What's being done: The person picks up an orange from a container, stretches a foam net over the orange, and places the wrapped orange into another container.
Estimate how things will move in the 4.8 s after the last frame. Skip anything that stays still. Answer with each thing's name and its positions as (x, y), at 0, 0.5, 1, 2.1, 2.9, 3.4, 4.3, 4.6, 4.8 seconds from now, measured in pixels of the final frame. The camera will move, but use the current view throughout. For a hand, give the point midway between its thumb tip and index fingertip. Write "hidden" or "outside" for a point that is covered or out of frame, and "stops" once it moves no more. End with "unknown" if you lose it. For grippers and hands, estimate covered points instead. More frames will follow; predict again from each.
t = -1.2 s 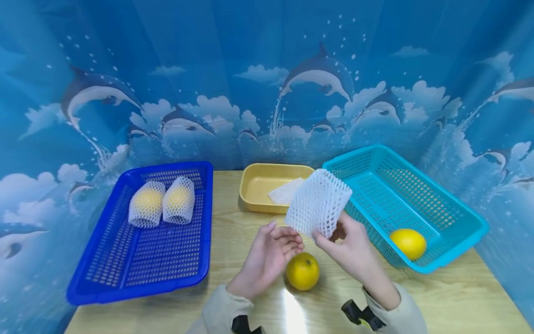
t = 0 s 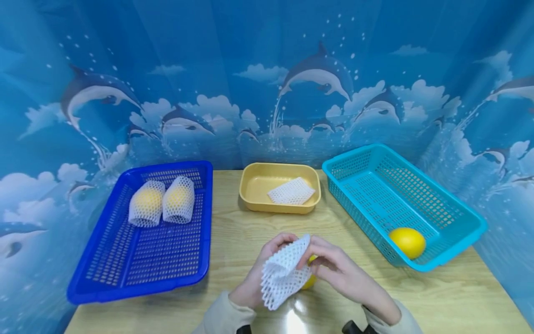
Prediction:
orange: (309, 278) (309, 278) (309, 278) (309, 278) (309, 278) (309, 278) (309, 278) (307, 263) (307, 262)
white foam net: (285, 272) (284, 272) (285, 276) (309, 253) (305, 260) (303, 268) stops
left hand: (297, 245) (298, 249) (294, 244) (283, 238) (281, 235) (283, 244) (285, 246) (306, 267) (307, 267)
right hand: (303, 268) (302, 253) (301, 249) (320, 240) (319, 239) (314, 250) stops

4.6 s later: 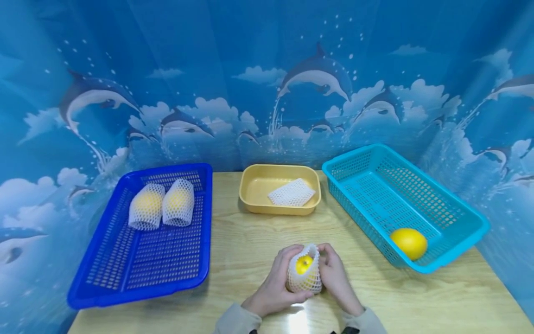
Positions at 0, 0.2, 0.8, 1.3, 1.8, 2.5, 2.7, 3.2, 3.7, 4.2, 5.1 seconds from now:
orange: (304, 269) (303, 267) (287, 257) (290, 258) (287, 257) (293, 263) (295, 263) (296, 263) (293, 265) (281, 277) (225, 273)
white foam net: (305, 273) (303, 271) (289, 262) (290, 262) (289, 262) (294, 270) (295, 269) (296, 265) (292, 267) (281, 276) (225, 272)
left hand: (307, 269) (307, 269) (294, 257) (295, 259) (294, 258) (294, 260) (292, 258) (287, 256) (285, 256) (282, 265) (226, 251)
right hand: (314, 256) (314, 253) (298, 252) (300, 252) (303, 253) (302, 253) (302, 253) (307, 251) (305, 254) (295, 256) (240, 226)

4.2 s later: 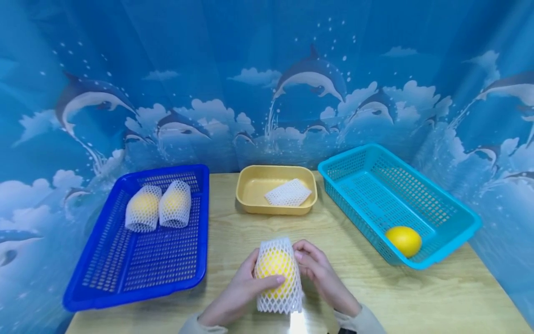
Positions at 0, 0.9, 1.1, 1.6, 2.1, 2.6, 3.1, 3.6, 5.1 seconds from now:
orange: (276, 271) (221, 266) (205, 259) (159, 238) (126, 215) (125, 230) (132, 249) (138, 249) (132, 247)
white foam net: (278, 275) (223, 271) (207, 264) (162, 241) (130, 217) (125, 233) (132, 252) (137, 251) (131, 251)
left hand: (279, 264) (223, 250) (204, 242) (159, 222) (126, 208) (119, 223) (136, 237) (141, 237) (166, 219)
right hand: (292, 254) (237, 226) (224, 220) (209, 223) (204, 223) (201, 225) (201, 225) (201, 225) (229, 226)

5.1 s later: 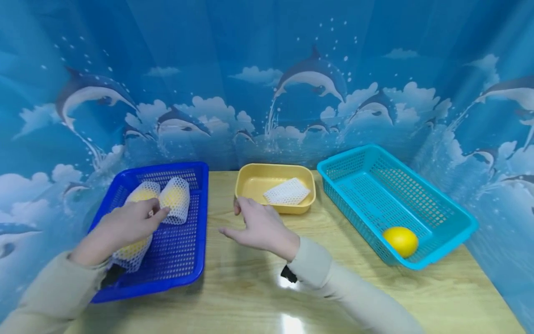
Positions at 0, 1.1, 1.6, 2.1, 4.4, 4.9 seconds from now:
orange: (400, 242) (400, 242) (400, 242) (400, 242) (394, 206) (374, 195)
left hand: (165, 216) (291, 199) (335, 191) (355, 206) (359, 215) (347, 250)
right hand: (228, 223) (336, 203) (385, 196) (392, 227) (391, 207) (367, 195)

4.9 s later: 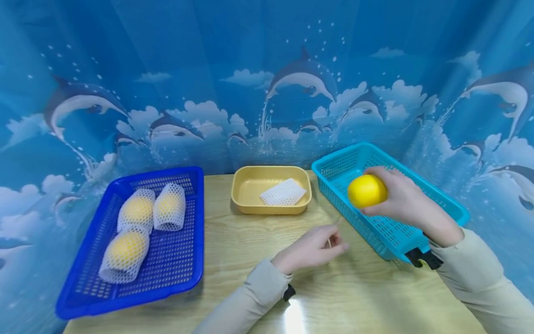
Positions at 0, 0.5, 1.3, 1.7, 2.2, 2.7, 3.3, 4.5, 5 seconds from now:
orange: (367, 192) (330, 209) (291, 255) (285, 257) (287, 263) (288, 268) stops
white foam net: (283, 193) (283, 193) (283, 193) (283, 193) (283, 193) (283, 193) (283, 193) (276, 193) (276, 183)
left hand: (343, 247) (312, 258) (285, 247) (288, 253) (292, 263) (294, 268) stops
right hand: (361, 193) (326, 209) (291, 261) (289, 260) (295, 255) (297, 246) (295, 213) (288, 191) (288, 180)

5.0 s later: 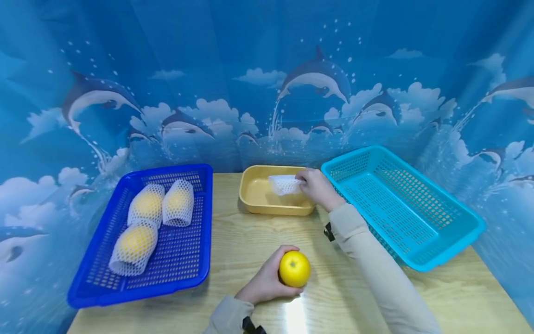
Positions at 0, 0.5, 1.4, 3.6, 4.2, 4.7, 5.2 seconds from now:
white foam net: (285, 185) (290, 172) (299, 217) (292, 264) (292, 263) (295, 269) (294, 271)
left hand: (301, 270) (301, 270) (284, 232) (289, 243) (270, 241) (276, 246) (274, 254)
right hand: (297, 181) (301, 177) (304, 230) (304, 243) (303, 244) (306, 252) (306, 254)

